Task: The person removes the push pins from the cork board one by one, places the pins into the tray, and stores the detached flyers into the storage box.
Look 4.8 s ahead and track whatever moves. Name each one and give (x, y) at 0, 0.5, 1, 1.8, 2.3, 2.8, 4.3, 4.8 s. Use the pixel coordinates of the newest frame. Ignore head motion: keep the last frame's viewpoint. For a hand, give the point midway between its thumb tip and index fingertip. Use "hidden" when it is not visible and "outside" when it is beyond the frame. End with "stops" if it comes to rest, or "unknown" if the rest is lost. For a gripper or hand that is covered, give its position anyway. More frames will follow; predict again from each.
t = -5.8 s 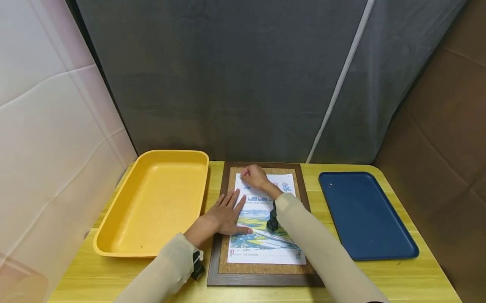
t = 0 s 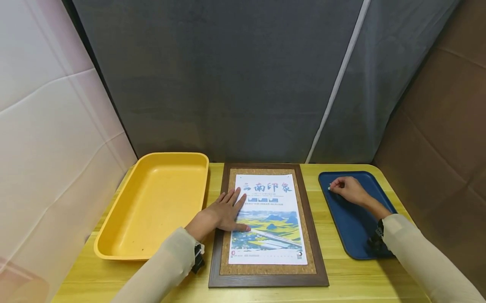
right hand: (319, 188) (321, 188) (321, 188) (314, 190) (307, 195) (300, 207) (290, 245) (289, 251)

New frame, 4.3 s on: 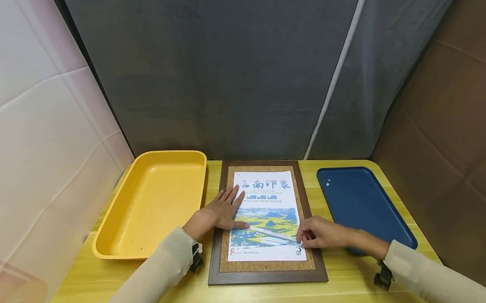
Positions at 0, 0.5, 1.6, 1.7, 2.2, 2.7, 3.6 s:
black push pin: (299, 249) (299, 249) (299, 249) (299, 249) (299, 249) (300, 248) (301, 226)

